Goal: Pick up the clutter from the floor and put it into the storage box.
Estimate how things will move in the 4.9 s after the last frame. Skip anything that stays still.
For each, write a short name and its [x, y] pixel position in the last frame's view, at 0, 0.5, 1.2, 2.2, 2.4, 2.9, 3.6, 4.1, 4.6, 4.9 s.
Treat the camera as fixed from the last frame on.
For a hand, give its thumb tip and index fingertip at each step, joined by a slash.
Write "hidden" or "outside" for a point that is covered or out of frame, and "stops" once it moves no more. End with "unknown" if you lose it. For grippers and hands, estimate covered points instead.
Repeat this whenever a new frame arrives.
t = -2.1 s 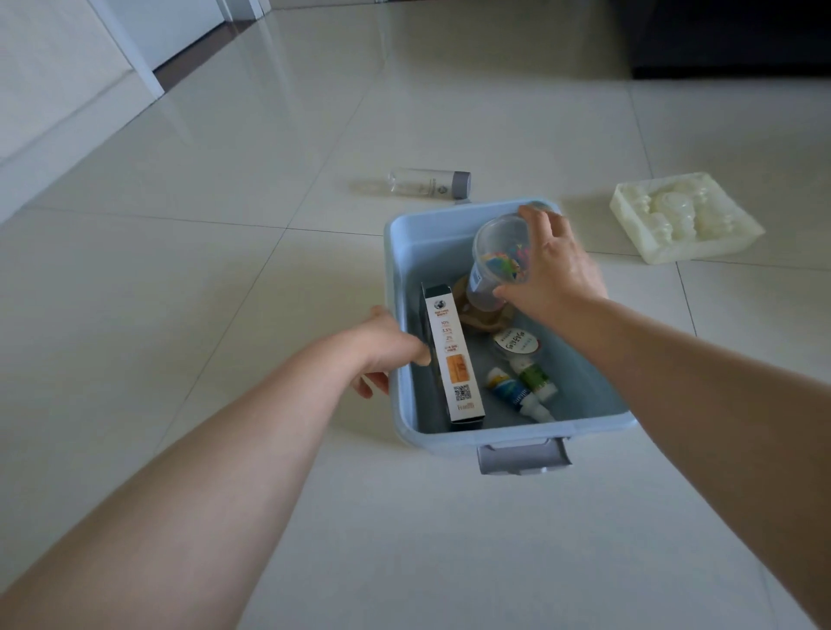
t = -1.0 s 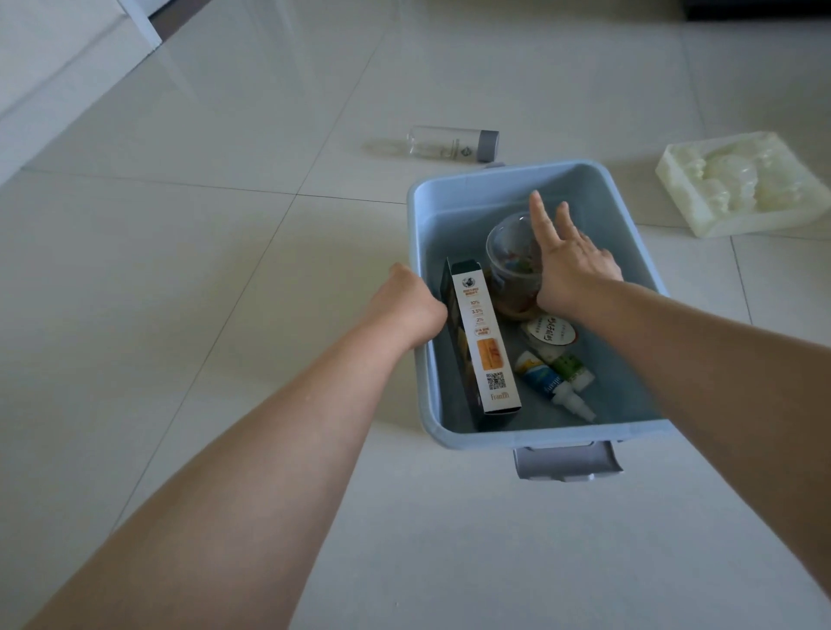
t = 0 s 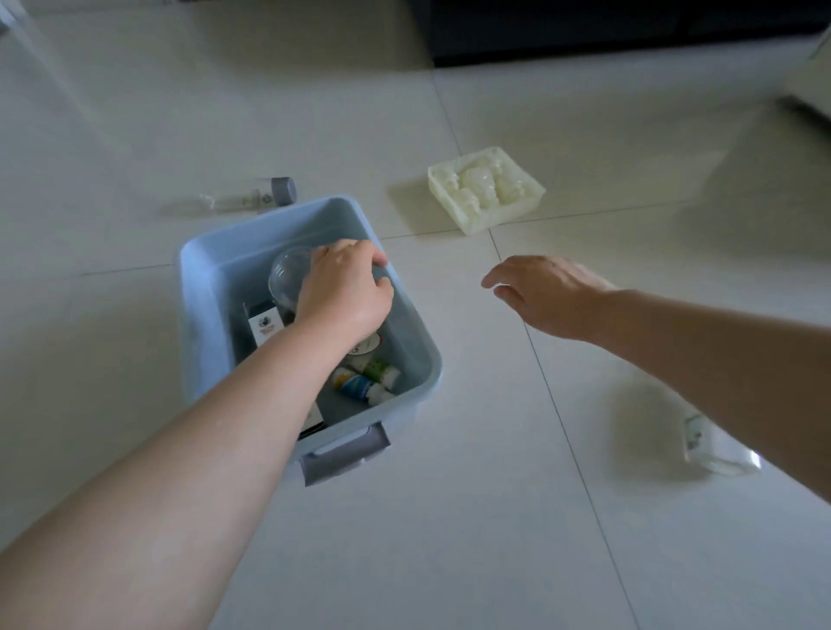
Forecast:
light blue storage box: [309, 335] [309, 335] [309, 335] [309, 335] [309, 335] [309, 335] [308, 335] [402, 295] [553, 275] [633, 261]
clear plastic bottle with red and white label: [718, 442] [718, 442] [704, 413] [459, 258] [403, 258] [354, 324] [632, 290] stops
left hand: [381, 268]/[380, 247] [545, 290]/[547, 277] [566, 319]/[565, 307] [323, 251]/[335, 231] [270, 263]/[277, 240] [252, 276]/[259, 246] [215, 321]/[191, 295] [332, 255]/[303, 233] [487, 259]/[474, 224] [552, 228]/[548, 211]
right hand: [499, 281]/[483, 279] [689, 341]/[667, 308] [688, 397]/[767, 376] [458, 235]/[500, 221] [397, 242]/[441, 216] [338, 329]/[374, 298] [395, 337]/[378, 320] [484, 319]/[477, 295] [623, 307]/[607, 276] [588, 276]/[584, 255]

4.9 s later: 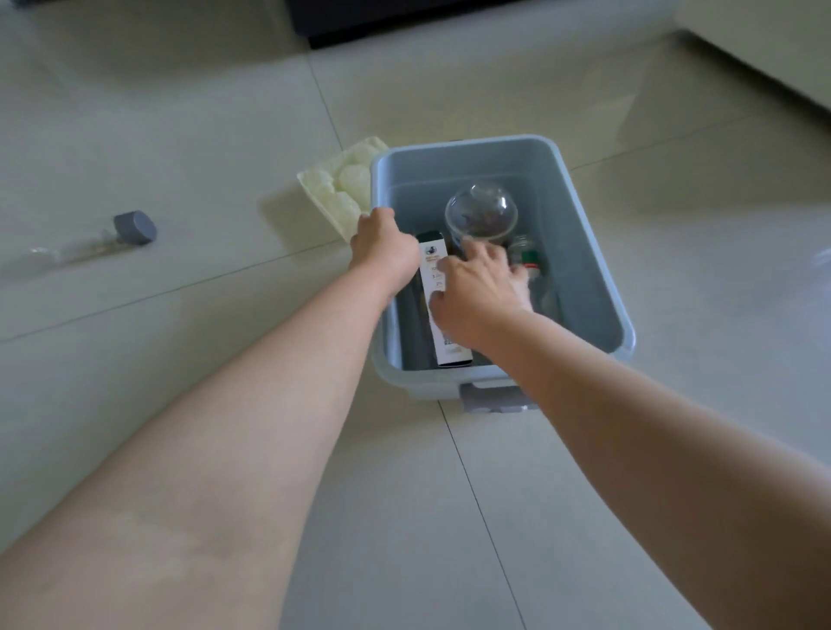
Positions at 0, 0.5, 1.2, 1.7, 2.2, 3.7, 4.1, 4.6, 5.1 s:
light blue storage box: [493, 266] [556, 221] [513, 180] [450, 129] [425, 114] [435, 137] stops
pale yellow molded plastic packaging: [344, 186] [344, 186] [352, 171] [330, 173] [266, 99] [411, 92] [424, 92] stops
left hand: [399, 242]/[398, 220] [459, 180]/[467, 189] [348, 224]/[351, 213] [333, 205]/[335, 206] [261, 115]/[265, 114] [326, 97]/[344, 85] [257, 138]/[272, 128] [141, 201]/[137, 189] [116, 231]/[117, 213]
right hand: [440, 295]/[442, 267] [446, 256]/[458, 278] [410, 207]/[412, 213] [364, 150]/[370, 160] [341, 135]/[355, 146] [423, 93]/[433, 61] [328, 104]/[319, 108] [246, 156]/[236, 163] [230, 174]/[216, 177]

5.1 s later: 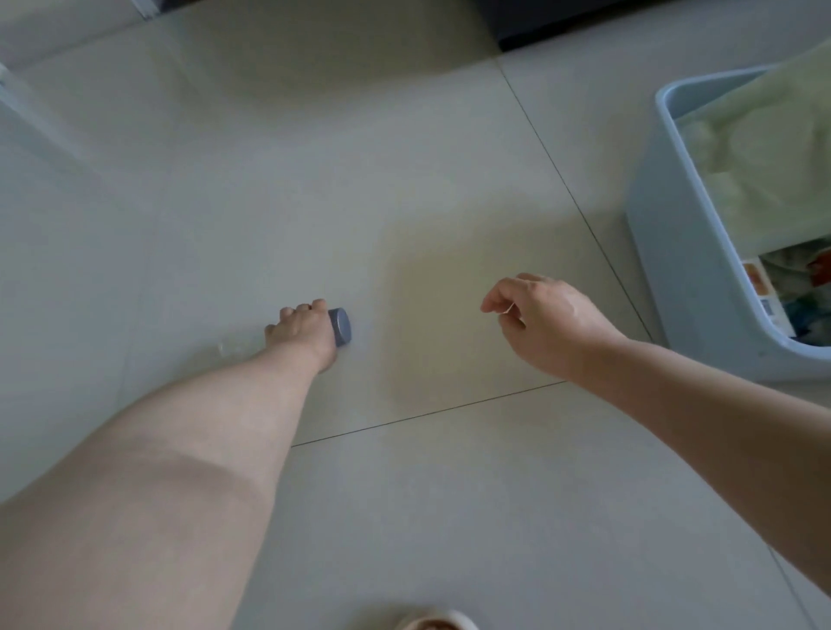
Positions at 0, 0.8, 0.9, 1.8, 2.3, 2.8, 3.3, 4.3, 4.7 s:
light blue storage box: [753, 234] [753, 234] [753, 234] [753, 234] [753, 234] [753, 234] [753, 234] [753, 234] [826, 233]
clear bottle with gray cap: [288, 336] [477, 244] [517, 224] outside outside outside outside outside outside
left hand: [319, 340]/[314, 311] [496, 262]/[479, 225] [541, 244]/[518, 204] outside outside outside outside [729, 195]/[732, 161] [734, 229]/[704, 182]
right hand: [511, 308]/[481, 305] [629, 268]/[589, 266] [687, 264]/[643, 259] outside outside outside outside outside outside

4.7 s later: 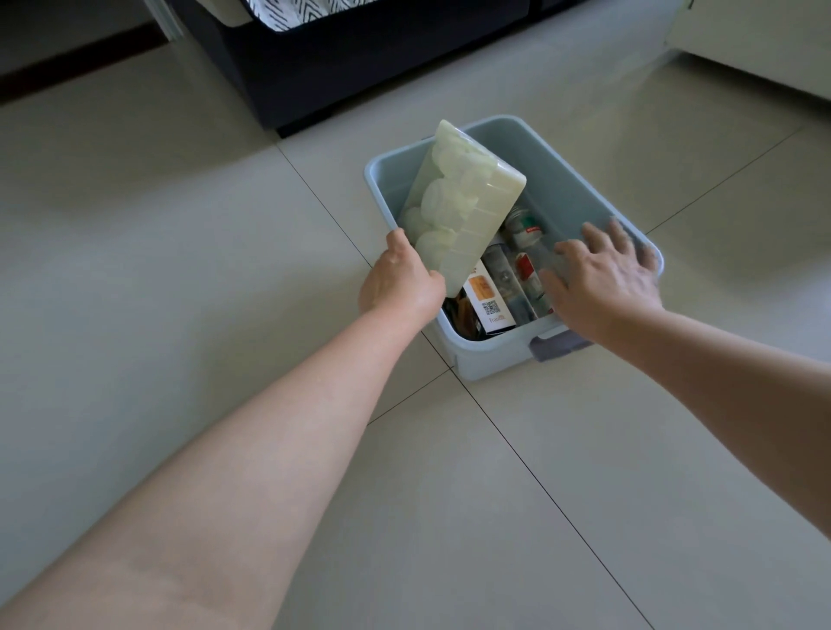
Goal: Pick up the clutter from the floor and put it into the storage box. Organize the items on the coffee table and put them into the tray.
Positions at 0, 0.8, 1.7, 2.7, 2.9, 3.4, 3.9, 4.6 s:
light blue storage box: [510, 244] [453, 241] [462, 271] stops
left hand: [425, 264]/[399, 233] [317, 242]/[321, 248] [401, 373]/[431, 363] unknown
right hand: [543, 265]/[558, 245] [525, 238]/[529, 222] [615, 381]/[564, 360] unknown

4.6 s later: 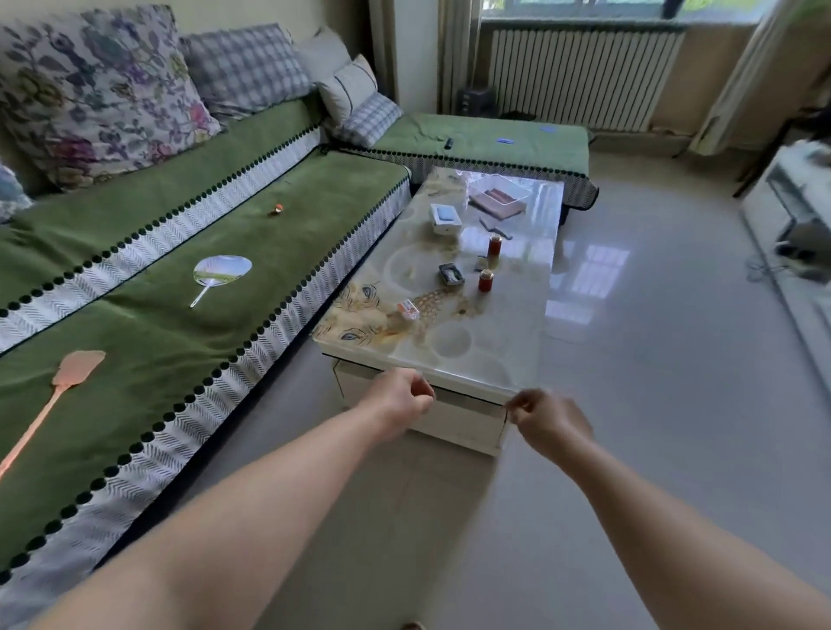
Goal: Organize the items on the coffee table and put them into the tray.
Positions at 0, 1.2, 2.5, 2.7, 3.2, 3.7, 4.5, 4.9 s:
white wet wipes pack with blue lid: [445, 218] [445, 218] [445, 218] [445, 218] [445, 218] [442, 218] [455, 223] [465, 199]
left hand: [431, 400]/[434, 400] [540, 215]/[541, 217] [521, 166]/[525, 164] [509, 173]/[512, 173] [481, 199]/[482, 199] [442, 212]/[430, 214] [463, 213]/[460, 217] [468, 190]/[469, 190]
right hand: [516, 405]/[504, 406] [587, 212]/[581, 218] [543, 164]/[541, 171] [532, 169]/[527, 177] [502, 184]/[497, 191] [494, 200]/[482, 198] [497, 202]/[482, 201] [496, 186]/[490, 192]

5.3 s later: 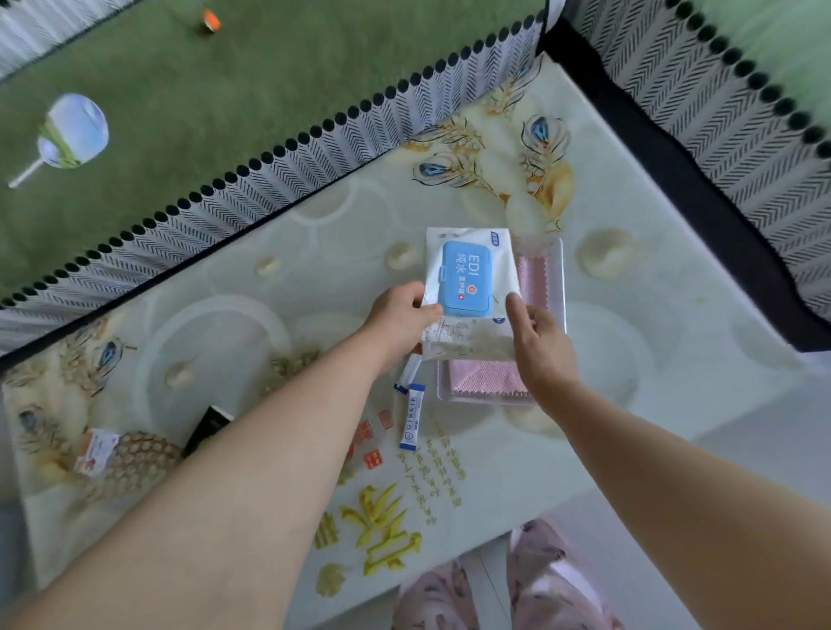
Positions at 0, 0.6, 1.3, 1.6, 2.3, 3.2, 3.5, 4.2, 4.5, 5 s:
white wet wipes pack with blue lid: [469, 291] [483, 315] stops
small red bottle with gold cap: hidden hidden hidden [199, 526] hidden [232, 513] [295, 464] [464, 376] [473, 382] [474, 383]
small red bottle with gold cap: [334, 452] [334, 452] [334, 452] [334, 452] [329, 461] [327, 466] [371, 431] [514, 378] [508, 376] [491, 378]
left hand: [435, 307]/[433, 312] [451, 316]/[436, 305] [343, 394]/[354, 392] [301, 432]/[309, 419] [197, 522]/[189, 499] [251, 504]/[230, 495] [310, 453]/[290, 436] [466, 363]/[456, 346] [477, 370]/[451, 349] [472, 383]/[467, 351]
right hand: [511, 297]/[511, 313] [500, 334]/[486, 304] [434, 387]/[415, 384] [401, 418]/[381, 418] [338, 468]/[316, 442] [318, 478]/[325, 443] [361, 446]/[372, 410] [508, 382]/[526, 358] [504, 380]/[517, 357] [499, 383]/[495, 355]

